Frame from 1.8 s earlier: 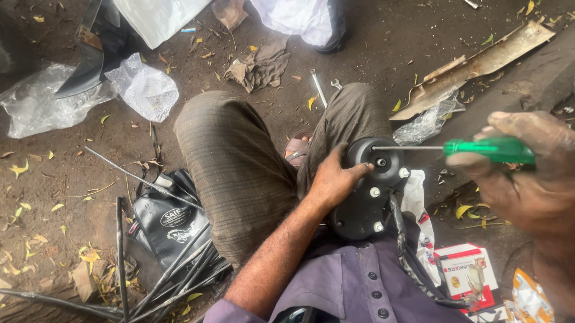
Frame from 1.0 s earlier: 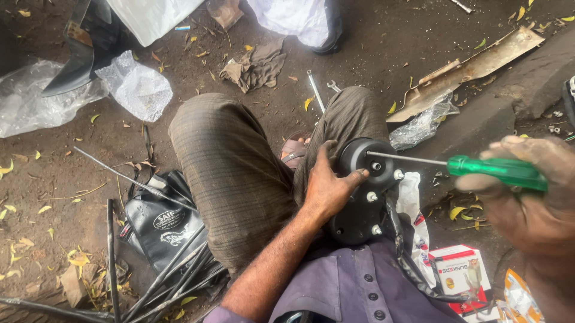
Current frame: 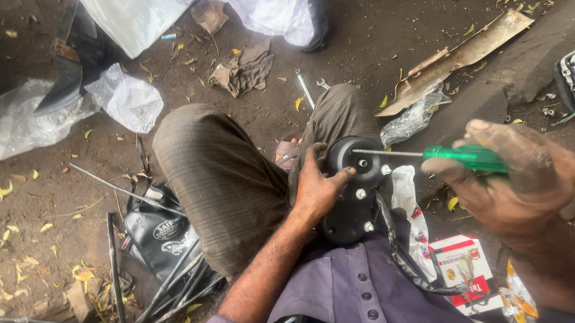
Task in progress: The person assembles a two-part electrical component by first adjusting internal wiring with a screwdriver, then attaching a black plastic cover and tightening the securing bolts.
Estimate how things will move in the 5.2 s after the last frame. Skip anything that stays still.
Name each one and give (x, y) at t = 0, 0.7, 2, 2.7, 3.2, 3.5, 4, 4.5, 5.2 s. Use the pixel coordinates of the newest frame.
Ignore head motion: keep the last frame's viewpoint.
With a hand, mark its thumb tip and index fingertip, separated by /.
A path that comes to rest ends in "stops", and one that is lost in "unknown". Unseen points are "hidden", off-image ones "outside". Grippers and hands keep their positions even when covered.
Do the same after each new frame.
black twin-dial instrument cluster: (352, 188) (354, 190) (344, 175) (353, 175) stops
green-handled screwdriver: (431, 156) (437, 158) (391, 210) (412, 209) (388, 211) (388, 212) (385, 215) (395, 217) (451, 217)
left hand: (352, 172)/(322, 143) (351, 170)/(327, 146) (322, 191)/(318, 172) (333, 206)/(317, 175) (333, 202)/(311, 174) (334, 203)/(311, 175) (335, 203)/(311, 175) (331, 201)/(313, 176) (328, 198)/(317, 180)
right hand: (436, 167)/(471, 121) (420, 175)/(438, 137) (329, 226)/(336, 212) (354, 224)/(349, 213) (336, 228)/(333, 219) (337, 229)/(335, 219) (338, 229)/(333, 219) (358, 230)/(362, 212) (476, 227)/(485, 229)

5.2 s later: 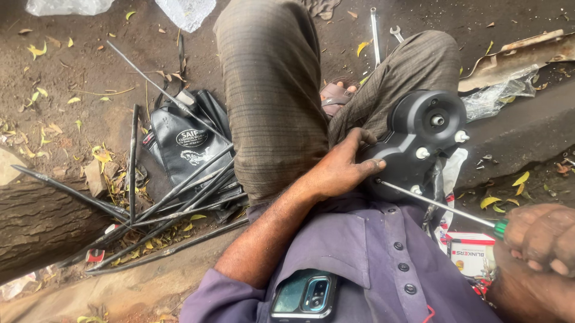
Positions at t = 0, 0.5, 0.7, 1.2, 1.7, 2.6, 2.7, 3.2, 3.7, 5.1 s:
green-handled screwdriver: (490, 224) (487, 223) (487, 222) (488, 221) (478, 228) (466, 223) (466, 225) (471, 228) (447, 218) (456, 210)
left hand: (383, 163)/(372, 141) (383, 166)/(372, 143) (381, 177)/(373, 142) (381, 176)/(375, 142) (380, 176)/(375, 143) (380, 174)/(373, 142) (380, 174)/(373, 142) (381, 173)/(374, 142) (378, 171)/(373, 144) (382, 160)/(372, 140)
right hand: (513, 241)/(524, 246) (549, 260)/(553, 262) (553, 255)/(553, 259) (551, 252)/(553, 258) (551, 280)/(537, 268) (501, 255)/(497, 224) (493, 248)/(495, 217) (500, 254)/(504, 237) (477, 252)/(498, 228) (442, 227)/(439, 209)

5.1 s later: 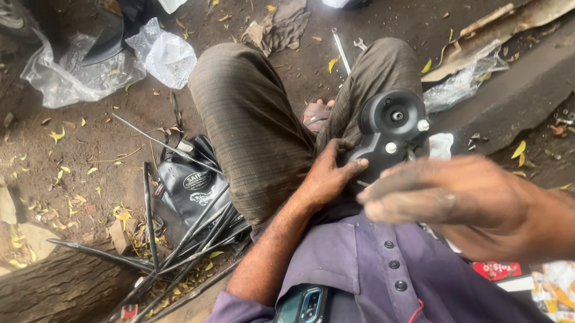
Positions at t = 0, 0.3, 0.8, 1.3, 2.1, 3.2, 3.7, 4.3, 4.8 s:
black twin-dial instrument cluster: (385, 142) (385, 141) (386, 136) (382, 139) (382, 144) (382, 145) (381, 147) (381, 146) (378, 160)
green-handled screwdriver: (395, 195) (403, 188) (403, 177) (403, 169) (413, 190) (395, 180) (403, 197) (438, 180) (566, 106)
left hand: (362, 161)/(352, 144) (364, 161)/(354, 146) (365, 156)/(353, 144) (362, 158)/(349, 144) (365, 160)/(346, 143) (365, 159)/(343, 143) (362, 163)/(343, 149) (364, 159)/(348, 139) (387, 138)/(363, 119)
right hand: (394, 212)/(374, 196) (397, 213)/(374, 201) (392, 211)/(368, 176) (393, 205)/(386, 168) (391, 225)/(391, 199) (394, 214)/(402, 183) (412, 229)/(410, 217) (446, 220)/(447, 196) (571, 119)/outside

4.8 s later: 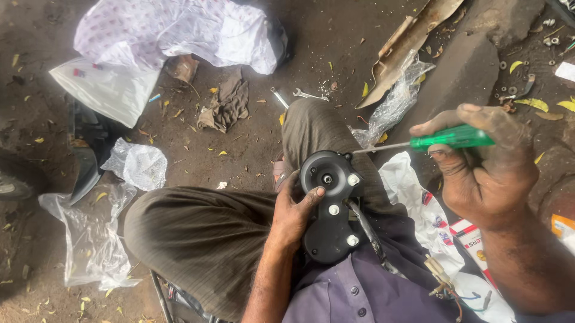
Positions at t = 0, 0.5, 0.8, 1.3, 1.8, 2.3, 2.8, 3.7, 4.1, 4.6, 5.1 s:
black twin-dial instrument cluster: (329, 206) (328, 204) (327, 204) (326, 204) (328, 201) (327, 201) (335, 191) (345, 147) (346, 149) (345, 149) (344, 154)
green-handled screwdriver: (422, 144) (399, 134) (394, 135) (372, 163) (359, 155) (354, 146) (354, 142) (354, 203) (345, 206) (304, 213) (324, 212)
left hand: (323, 189)/(306, 169) (322, 186)/(306, 169) (320, 187)/(305, 169) (320, 185)/(304, 169) (320, 183)/(306, 167) (321, 182)/(310, 167) (327, 186)/(299, 168) (316, 159)/(297, 154) (321, 163)/(296, 153) (319, 160)/(294, 154) (317, 161)/(287, 145)
right hand: (436, 148)/(467, 116) (416, 145)/(435, 114) (413, 146)/(432, 112) (386, 189)/(378, 174) (362, 171)/(349, 145) (360, 160)/(353, 131) (363, 141)/(360, 115) (409, 193)/(407, 171) (402, 185)/(404, 165) (363, 188)/(356, 166) (348, 201)/(344, 171)

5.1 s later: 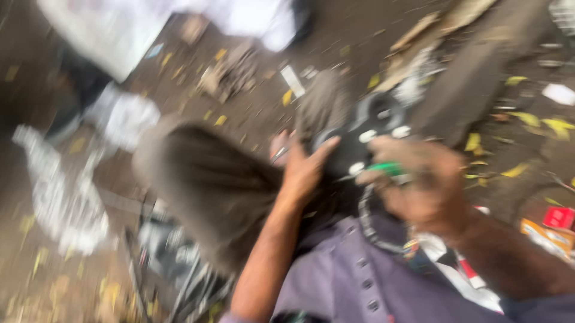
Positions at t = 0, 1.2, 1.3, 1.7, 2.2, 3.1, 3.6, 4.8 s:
black twin-dial instrument cluster: (361, 137) (368, 131) (366, 130) (365, 129) (353, 139) (373, 111) (435, 107) (414, 201)
green-handled screwdriver: (377, 170) (383, 169) (382, 168) (392, 168) (427, 194) (492, 161) outside outside
left hand: (335, 140)/(302, 123) (339, 136)/(313, 133) (339, 135)/(312, 132) (335, 136)/(304, 127) (321, 144)/(307, 140) (354, 161)/(307, 116) (398, 219)/(396, 185) (379, 255)/(328, 154)
right hand: (375, 176)/(385, 140) (378, 182)/(374, 140) (388, 188)/(384, 149) (390, 179)/(395, 144) (380, 200)/(390, 170) (492, 136)/(513, 127) (506, 73)/(458, 70) (490, 227)/(493, 127)

